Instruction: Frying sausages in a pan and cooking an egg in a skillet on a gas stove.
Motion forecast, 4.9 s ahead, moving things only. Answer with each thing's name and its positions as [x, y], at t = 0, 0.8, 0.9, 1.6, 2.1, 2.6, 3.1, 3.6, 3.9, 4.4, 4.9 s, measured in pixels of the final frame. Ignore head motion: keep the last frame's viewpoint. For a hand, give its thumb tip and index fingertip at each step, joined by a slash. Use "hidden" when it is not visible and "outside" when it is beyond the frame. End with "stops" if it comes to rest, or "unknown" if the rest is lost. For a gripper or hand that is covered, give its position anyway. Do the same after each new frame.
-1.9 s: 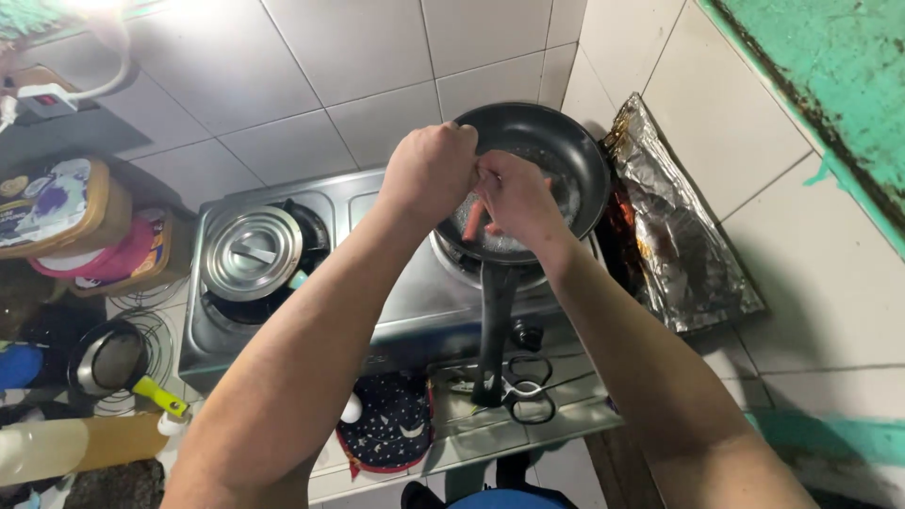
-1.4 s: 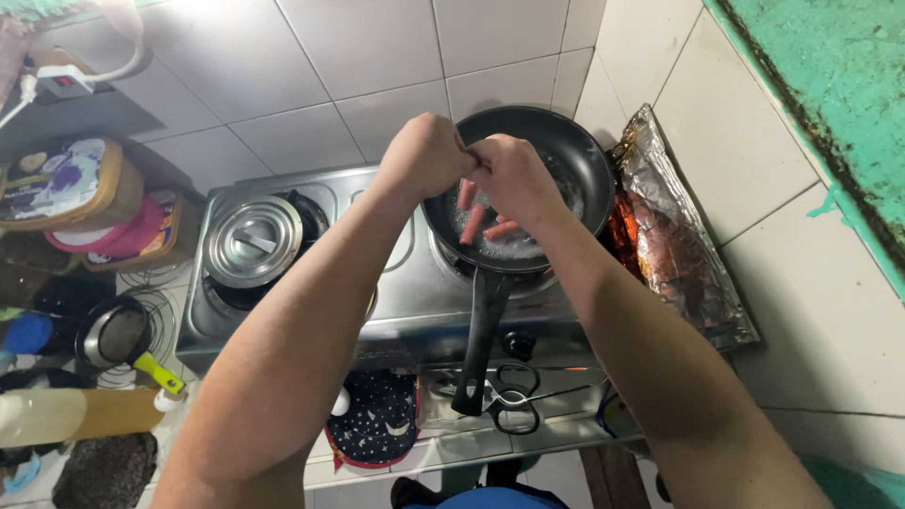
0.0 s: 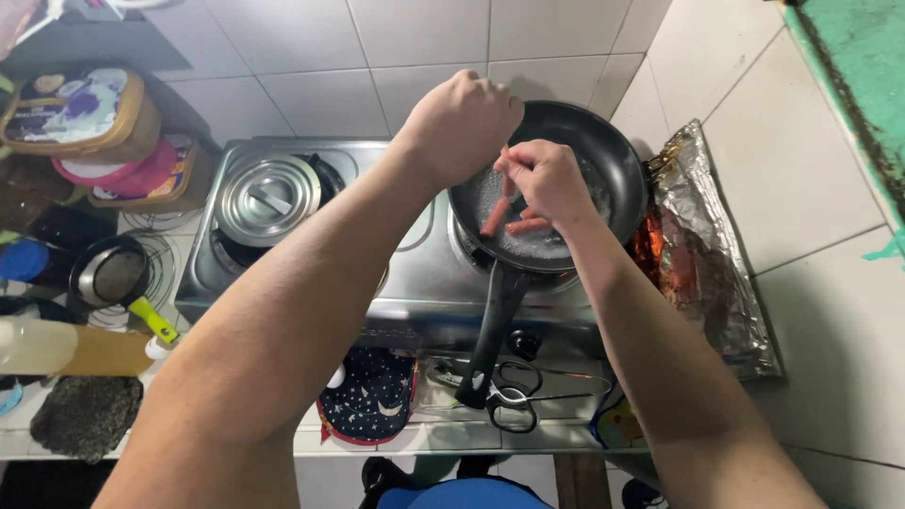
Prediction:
pink sausage: hidden hidden hidden [212, 404] [210, 402] [177, 404] [194, 381] [247, 361] [301, 335] [502, 162] [536, 147]
thin clear sausage casing: hidden [262, 311] [268, 359] [280, 371] [264, 372] hidden hidden hidden hidden hidden hidden
left hand: [497, 133]/[494, 118] [220, 297]/[214, 292] [227, 343]/[226, 333] [200, 403]/[197, 395] [185, 405]/[197, 394] [158, 419]/[155, 417] [157, 406]/[172, 388] [213, 375]/[223, 370] [261, 354]/[272, 349] [489, 178]/[480, 183] [532, 149]/[522, 135]
right hand: [502, 160]/[496, 172] [346, 284]/[323, 256] [284, 355]/[262, 315] [287, 381]/[281, 368] [274, 387]/[272, 380] [229, 401]/[222, 393] [181, 389]/[188, 375] [231, 375]/[233, 361] [289, 343]/[285, 331] [496, 177]/[491, 185] [528, 155]/[520, 150]

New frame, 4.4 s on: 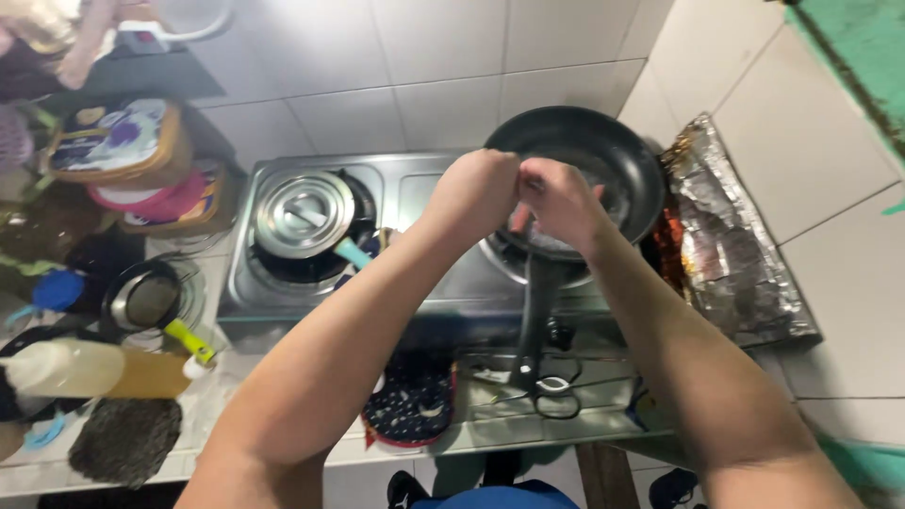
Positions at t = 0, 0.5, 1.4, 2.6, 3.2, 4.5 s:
pink sausage: [520, 174] [549, 160] [563, 169] [530, 219] stops
thin clear sausage casing: hidden hidden hidden [302, 346] [300, 375] [324, 375]
left hand: [513, 187]/[505, 192] [550, 159]/[540, 148] [555, 162]/[552, 150] [251, 350]/[250, 349] [264, 388]/[264, 389] [203, 463]/[208, 461]
right hand: [519, 186]/[514, 194] [545, 165]/[537, 162] [565, 169]/[552, 179] [567, 344]/[563, 322] [503, 312]/[499, 321] [291, 432]/[279, 400]

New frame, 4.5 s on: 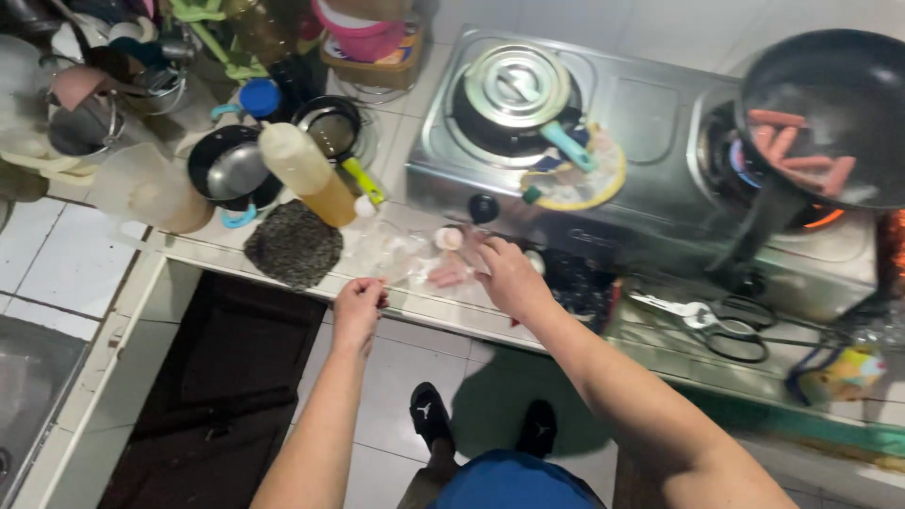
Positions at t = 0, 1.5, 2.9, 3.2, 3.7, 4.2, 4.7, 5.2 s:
thin clear sausage casing: [474, 254] [474, 254] [474, 254] [474, 254] [480, 258] [488, 261] [497, 266] [515, 292]
cracked white eggshell: [450, 238] [450, 236] [558, 272] [551, 266] [533, 260] [516, 255] [498, 250] [514, 333]
empty clear plastic wrapper: [389, 254] [389, 254] [389, 254] [389, 254] [394, 244] [385, 244] [374, 243] [337, 289]
clear plastic bag of sausages: [447, 271] [447, 271] [483, 261] [448, 268] stops
left hand: [379, 283]/[381, 284] [352, 249]/[353, 251] [480, 258]/[475, 250] [427, 238]/[422, 237] [385, 258]/[384, 231] [399, 276]/[395, 249] [368, 267]/[368, 261] [324, 296]/[318, 290]
right hand: [480, 277]/[478, 244] [428, 245]/[437, 215] [548, 277]/[555, 250] [539, 272]/[545, 247] [478, 251]/[480, 248] [489, 263]/[495, 261] [491, 284]/[500, 269] [501, 339]/[510, 328]

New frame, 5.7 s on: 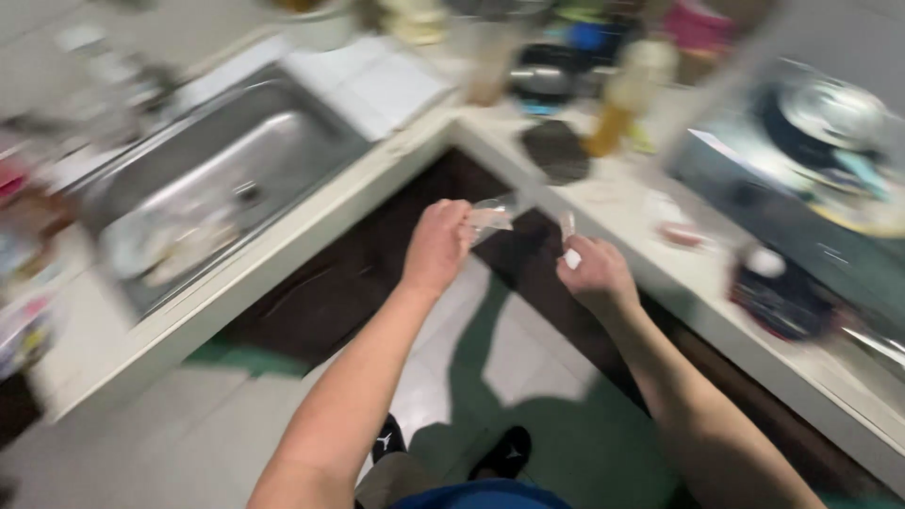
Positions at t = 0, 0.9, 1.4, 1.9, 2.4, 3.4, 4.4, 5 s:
thin clear sausage casing: [568, 229] [173, 315] [217, 215] hidden hidden hidden hidden hidden
cracked white eggshell: [571, 259] [255, 321] [281, 242] [226, 249] [212, 257] [186, 271] stops
empty clear plastic wrapper: [489, 216] outside [84, 242] [161, 224] hidden hidden hidden hidden
left hand: [463, 227]/[465, 220] [37, 393]/[28, 371] [121, 258]/[110, 254] [192, 259]/[188, 250] [166, 256]/[145, 218] [339, 220]/[346, 197] [556, 242]/[566, 260] [569, 242]/[578, 247]
right hand: [564, 259]/[568, 250] [188, 346]/[187, 331] [231, 241]/[234, 232] [182, 234]/[179, 228] [178, 265]/[155, 235] [429, 241]/[432, 234] [586, 203]/[590, 191] [579, 238]/[574, 229]

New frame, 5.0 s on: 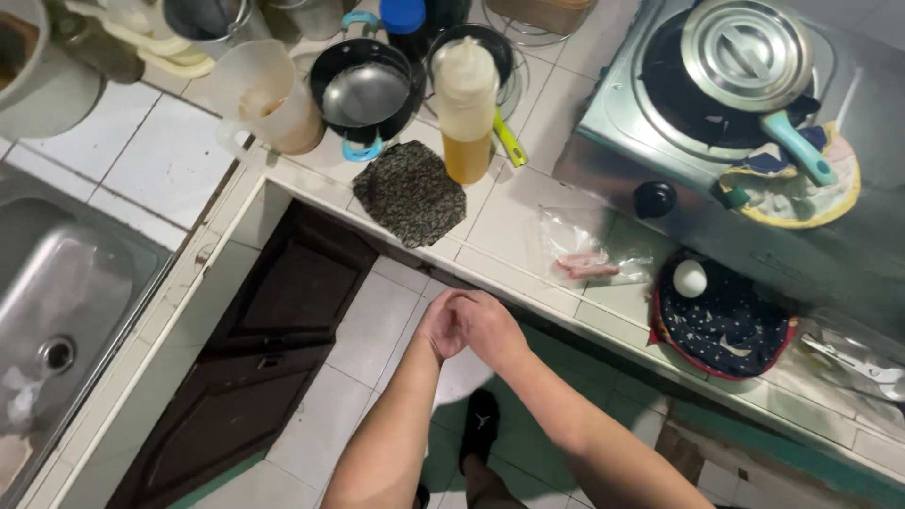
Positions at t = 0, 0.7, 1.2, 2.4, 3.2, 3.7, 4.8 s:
left hand: [461, 289]/[473, 296] [63, 455]/[72, 455] outside [655, 335]/[685, 303] [802, 302]/[845, 286] outside outside
right hand: [462, 318]/[452, 307] [293, 361]/[297, 360] [316, 375]/[319, 377] outside [880, 283]/[858, 289] outside/[897, 336] outside

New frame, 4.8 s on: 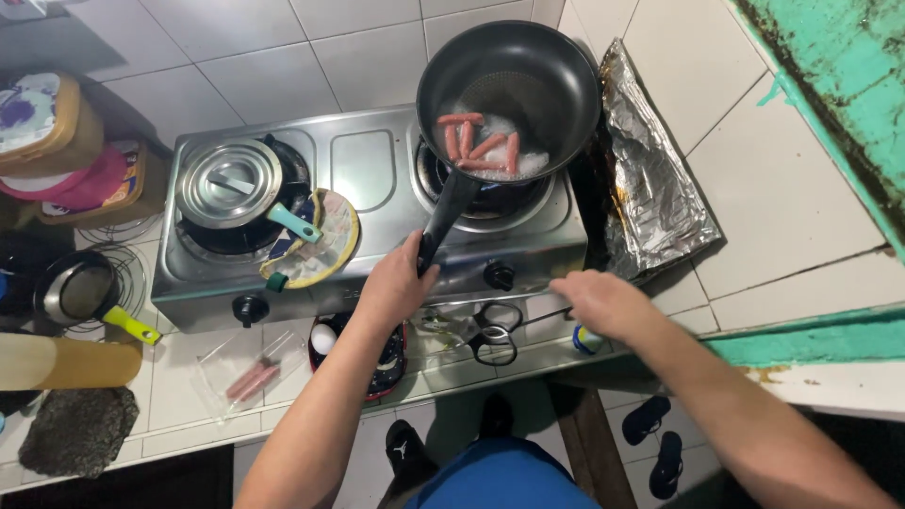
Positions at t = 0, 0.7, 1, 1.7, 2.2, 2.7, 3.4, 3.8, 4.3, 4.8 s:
black frying pan: [509, 102] [484, 109] [487, 110] [504, 109] [500, 106] [495, 109] [493, 112] [482, 110] [477, 107] [472, 106]
pink sausage: [460, 119] [460, 119] [460, 119] [460, 119] [460, 119] [460, 119] [460, 119] [460, 119] [447, 111] [445, 102]
pink sausage: [512, 153] [512, 153] [512, 153] [507, 156] [495, 153] stops
metal tongs: [502, 317] [631, 280] [592, 201] [566, 175] [549, 178] [546, 173] [554, 156] [509, 119] [495, 104] [489, 97]
left hand: [434, 267]/[418, 228] [398, 298]/[382, 278] [436, 275]/[407, 233] [402, 267]/[400, 220] [401, 256]/[388, 209] [392, 260]/[372, 211] [381, 259]/[358, 213] [384, 262]/[363, 219] [375, 263]/[356, 222] [382, 260]/[369, 222]
right hand: [572, 313]/[557, 289] [709, 307]/[695, 262] [635, 251]/[659, 233] [602, 212]/[618, 204] [587, 219]/[606, 203] [594, 211]/[610, 193] [605, 196]/[616, 183] [543, 147]/[563, 133] [542, 122]/[558, 104] [540, 112]/[550, 85]

